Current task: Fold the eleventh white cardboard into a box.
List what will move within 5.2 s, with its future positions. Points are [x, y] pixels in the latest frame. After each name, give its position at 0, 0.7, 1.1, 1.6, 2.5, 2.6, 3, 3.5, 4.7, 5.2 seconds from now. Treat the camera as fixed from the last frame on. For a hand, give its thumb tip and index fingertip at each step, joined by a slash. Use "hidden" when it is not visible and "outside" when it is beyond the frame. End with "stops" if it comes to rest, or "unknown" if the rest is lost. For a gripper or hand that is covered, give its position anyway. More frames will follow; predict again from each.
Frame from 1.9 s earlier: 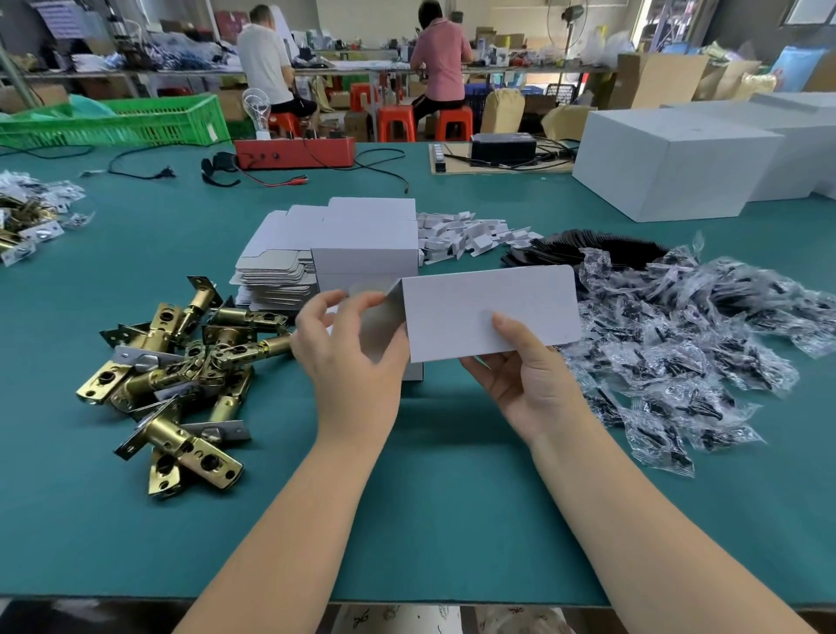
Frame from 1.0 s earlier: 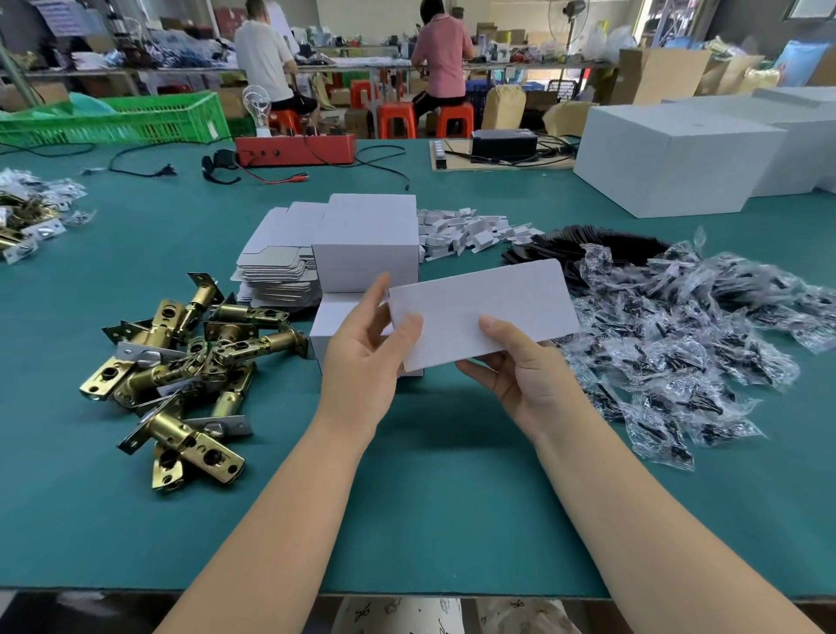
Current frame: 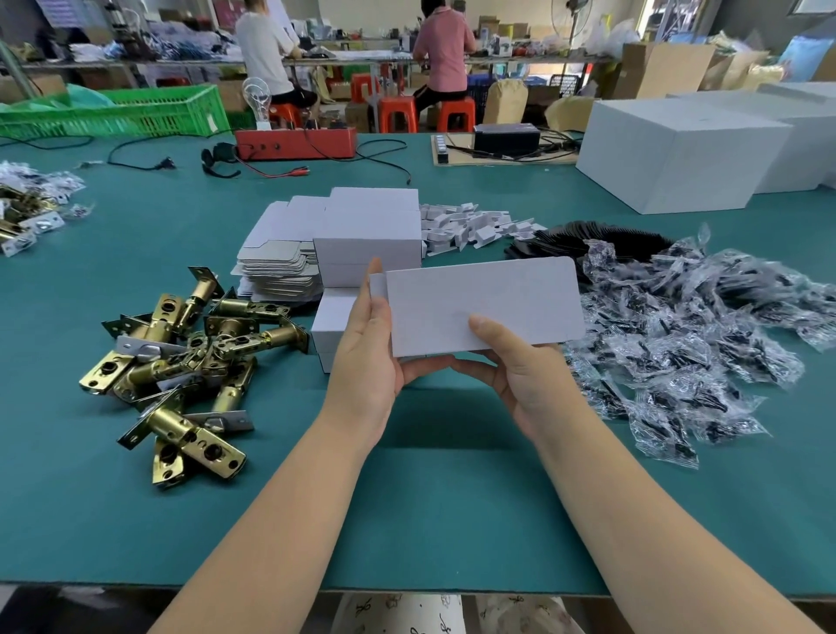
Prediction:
white cardboard box: [478, 307] [477, 307] [480, 295] [480, 308] [466, 340] [471, 338] [469, 337] [465, 364] [445, 376] [444, 360]
left hand: [382, 289]/[386, 256] [399, 289]/[386, 245] [417, 299]/[385, 253] [428, 330]/[465, 368] [396, 313]/[412, 301] [405, 311]/[405, 275] [445, 326]/[417, 268] [412, 310]/[439, 301] [445, 325]/[423, 330] [293, 289]/[292, 271]
right hand: [473, 323]/[470, 301] [472, 324]/[460, 317] [463, 329]/[472, 312] [451, 356]/[456, 324] [506, 301]/[461, 289] [512, 306]/[476, 279] [515, 304]/[531, 274] [507, 330]/[497, 264] [458, 320]/[460, 343] [474, 320]/[469, 320]

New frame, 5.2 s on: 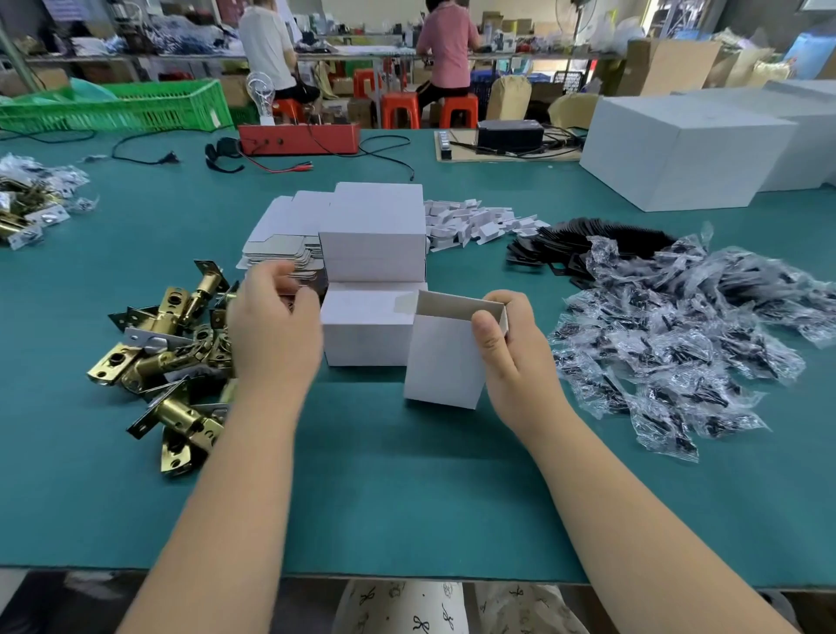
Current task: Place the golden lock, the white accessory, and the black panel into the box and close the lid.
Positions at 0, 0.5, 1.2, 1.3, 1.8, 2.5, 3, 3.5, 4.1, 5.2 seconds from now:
white cardboard box: [449, 353] [444, 350] [434, 356] [436, 358] [435, 354] [424, 348] [432, 337] [430, 330] [435, 342] [436, 341]
golden lock latch: [274, 327] [279, 322] [434, 275] [444, 293] [413, 291] hidden hidden hidden hidden hidden
small white plastic accessory: hidden hidden hidden hidden hidden hidden hidden [465, 237] [489, 237] hidden
left hand: [300, 283]/[299, 264] [277, 317]/[268, 303] [431, 263]/[427, 260] [443, 282]/[434, 272] [442, 307]/[451, 286] [388, 298]/[434, 307] [418, 307]/[428, 287] [423, 313]/[432, 289] [428, 313]/[424, 284] [428, 309]/[423, 280]
right hand: [480, 314]/[474, 314] [437, 332]/[475, 287] [430, 342]/[453, 307] [433, 340]/[452, 308] [433, 344]/[446, 309] [485, 292]/[464, 303] [465, 271]/[467, 255] [460, 254]/[461, 251] [495, 248]/[502, 231] [492, 284]/[458, 279]

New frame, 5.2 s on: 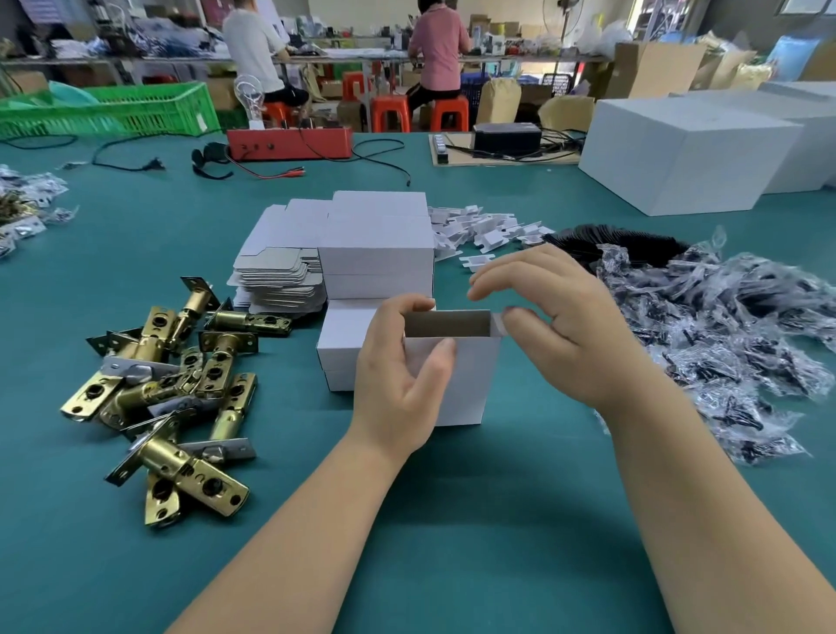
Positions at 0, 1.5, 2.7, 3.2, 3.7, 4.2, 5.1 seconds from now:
white cardboard box: [452, 370] [452, 367] [452, 371] [452, 373] [454, 368] [454, 393] [455, 390]
black metal panel: hidden [529, 277] [476, 275] [460, 310] [470, 284] [474, 280] [463, 318]
left hand: [443, 334]/[436, 301] [443, 333]/[436, 303] [436, 334]/[435, 306] [440, 329]/[436, 301] [439, 311]/[433, 316] [427, 307]/[442, 316] [456, 324]/[453, 315]
right hand: [512, 306]/[474, 300] [545, 257]/[545, 274] [496, 269]/[501, 246] [475, 286]/[470, 273] [491, 276]/[487, 257] [499, 278]/[490, 260] [472, 306]/[453, 311]

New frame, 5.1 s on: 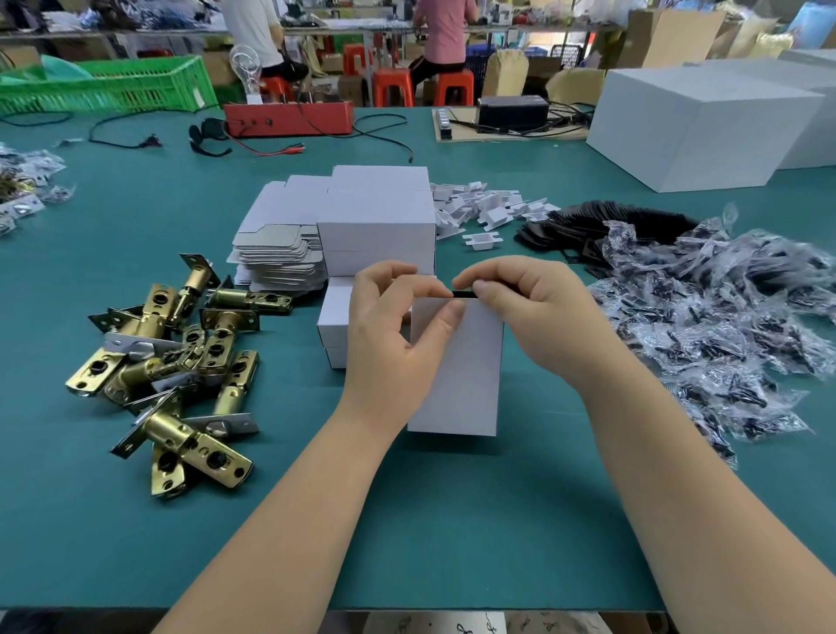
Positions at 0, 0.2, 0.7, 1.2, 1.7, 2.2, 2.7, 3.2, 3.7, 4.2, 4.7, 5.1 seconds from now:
small clear bag of screws: hidden hidden [579, 322] [580, 313] [564, 278] [482, 290] [483, 305] hidden hidden hidden hidden hidden
left hand: [458, 300]/[454, 290] [457, 301]/[452, 292] [445, 319]/[455, 311] [436, 325]/[447, 329] [431, 320]/[445, 320] [437, 318]/[446, 312] [439, 319]/[447, 312] [418, 311]/[420, 287] [394, 315]/[414, 287] [410, 293]/[415, 263] [427, 302]/[445, 269] [426, 312]/[444, 295]
right hand: [474, 282]/[454, 286] [482, 266]/[468, 278] [580, 328]/[586, 335] [580, 324]/[577, 320] [568, 258]/[554, 248] [484, 270]/[469, 255] [487, 299]/[471, 295] [473, 297]/[492, 349] [527, 285]/[505, 276] [499, 292]/[467, 298] [480, 306]/[465, 261] [516, 318]/[457, 318]

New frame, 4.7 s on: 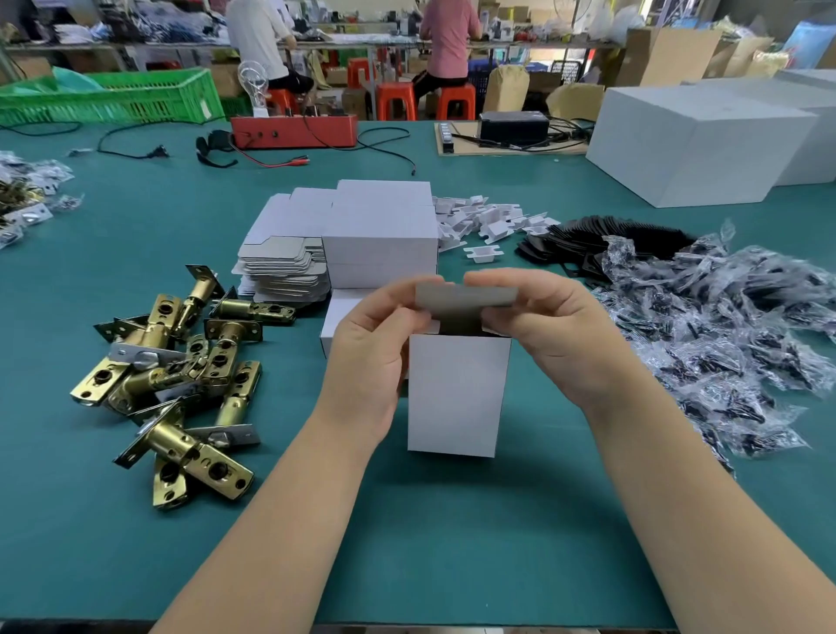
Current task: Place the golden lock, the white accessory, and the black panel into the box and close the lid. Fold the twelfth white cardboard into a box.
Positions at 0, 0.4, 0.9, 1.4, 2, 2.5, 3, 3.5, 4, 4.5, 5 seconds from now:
white cardboard box: [457, 383] [456, 389] [454, 386] [454, 391] [452, 383] [380, 294] [380, 302] [382, 302] [374, 301] stops
white cardboard box blank: [290, 220] [290, 220] [290, 220] [290, 220] [290, 220] [290, 220] [290, 220] [290, 220] [297, 216] [284, 198] [428, 188]
left hand: [429, 316]/[447, 284] [428, 327]/[445, 310] [446, 325]/[450, 300] [431, 321]/[444, 309] [436, 341]/[435, 305] [336, 281]/[321, 274] [343, 295]/[356, 290] [313, 283]/[334, 280] [276, 234]/[238, 231] [256, 205]/[250, 194] [401, 270]/[374, 200]
right hand: [480, 320]/[466, 278] [516, 333]/[458, 332] [462, 326]/[454, 308] [475, 331]/[461, 318] [431, 391]/[484, 275] [406, 350]/[438, 270] [421, 326]/[430, 278] [416, 341]/[432, 281] [438, 322]/[406, 293] [445, 315]/[404, 295] [494, 286]/[497, 256]

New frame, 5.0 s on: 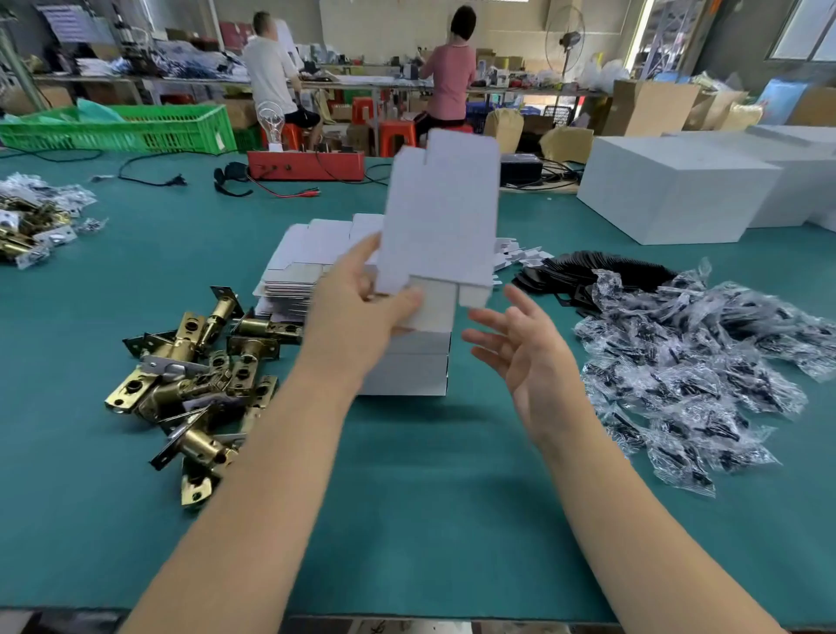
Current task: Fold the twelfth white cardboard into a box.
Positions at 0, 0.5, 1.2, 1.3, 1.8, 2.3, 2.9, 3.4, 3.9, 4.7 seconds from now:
white cardboard box blank: [440, 225] [522, 288] [529, 320] [531, 317] [496, 348] [508, 386] [537, 369] [524, 328] [555, 339] [525, 360]
left hand: [415, 294]/[393, 233] [501, 344]/[494, 305] [500, 383]/[512, 331] [504, 389]/[512, 331] [474, 355]/[476, 388] [490, 346]/[516, 383] [504, 360]/[503, 413] [496, 326]/[510, 309] [517, 389]/[519, 322] [496, 356]/[454, 384]
right hand: [496, 311]/[498, 285] [530, 353]/[538, 299] [540, 392]/[535, 318] [540, 395]/[561, 310] [523, 347]/[506, 343] [541, 343]/[555, 401] [578, 340]/[570, 376] [531, 357]/[531, 323] [575, 344]/[593, 300] [506, 389]/[546, 338]

